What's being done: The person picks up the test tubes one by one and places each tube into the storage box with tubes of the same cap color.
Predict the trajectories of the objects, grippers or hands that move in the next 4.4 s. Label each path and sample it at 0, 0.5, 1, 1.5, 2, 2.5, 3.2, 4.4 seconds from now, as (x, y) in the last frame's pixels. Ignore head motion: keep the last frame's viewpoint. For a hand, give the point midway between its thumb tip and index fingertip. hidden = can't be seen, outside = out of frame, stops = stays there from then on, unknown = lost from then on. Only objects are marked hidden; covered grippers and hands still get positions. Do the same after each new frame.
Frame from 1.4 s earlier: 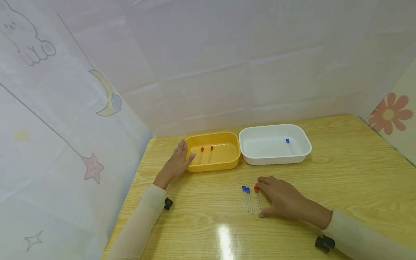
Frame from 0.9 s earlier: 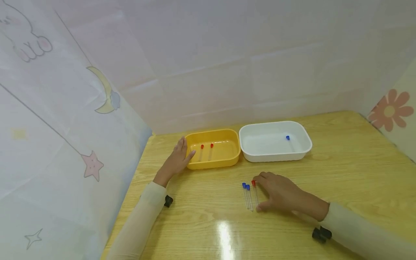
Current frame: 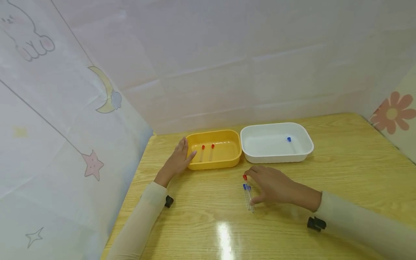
red-capped test tube: (248, 189) (243, 185) (239, 181) (236, 176) (233, 170) (231, 164) (229, 158) (225, 150)
right hand: (252, 190) (247, 185) (240, 179) (241, 175) (237, 170) (234, 165) (232, 159) (228, 151)

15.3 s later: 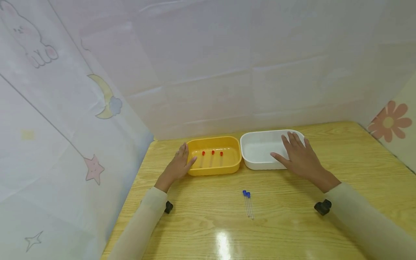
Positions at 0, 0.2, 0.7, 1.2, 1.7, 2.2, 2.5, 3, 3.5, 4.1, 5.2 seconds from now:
right hand: (283, 146) (287, 146) (293, 145) (296, 145) (296, 148) unknown

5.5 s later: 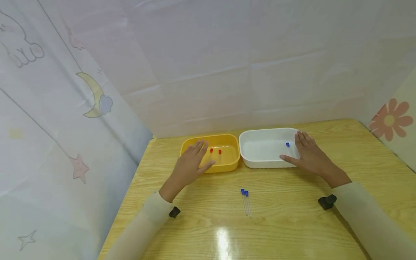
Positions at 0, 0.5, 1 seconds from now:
left hand: (215, 153) (225, 161) (237, 173)

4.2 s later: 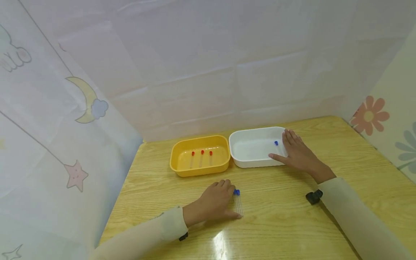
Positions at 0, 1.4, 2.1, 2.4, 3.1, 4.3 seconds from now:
blue-capped test tube: (237, 203) (236, 198) (235, 182) (237, 182) (241, 178) (245, 167)
left hand: (241, 204) (240, 199) (239, 184) (241, 184) (246, 177) (249, 167)

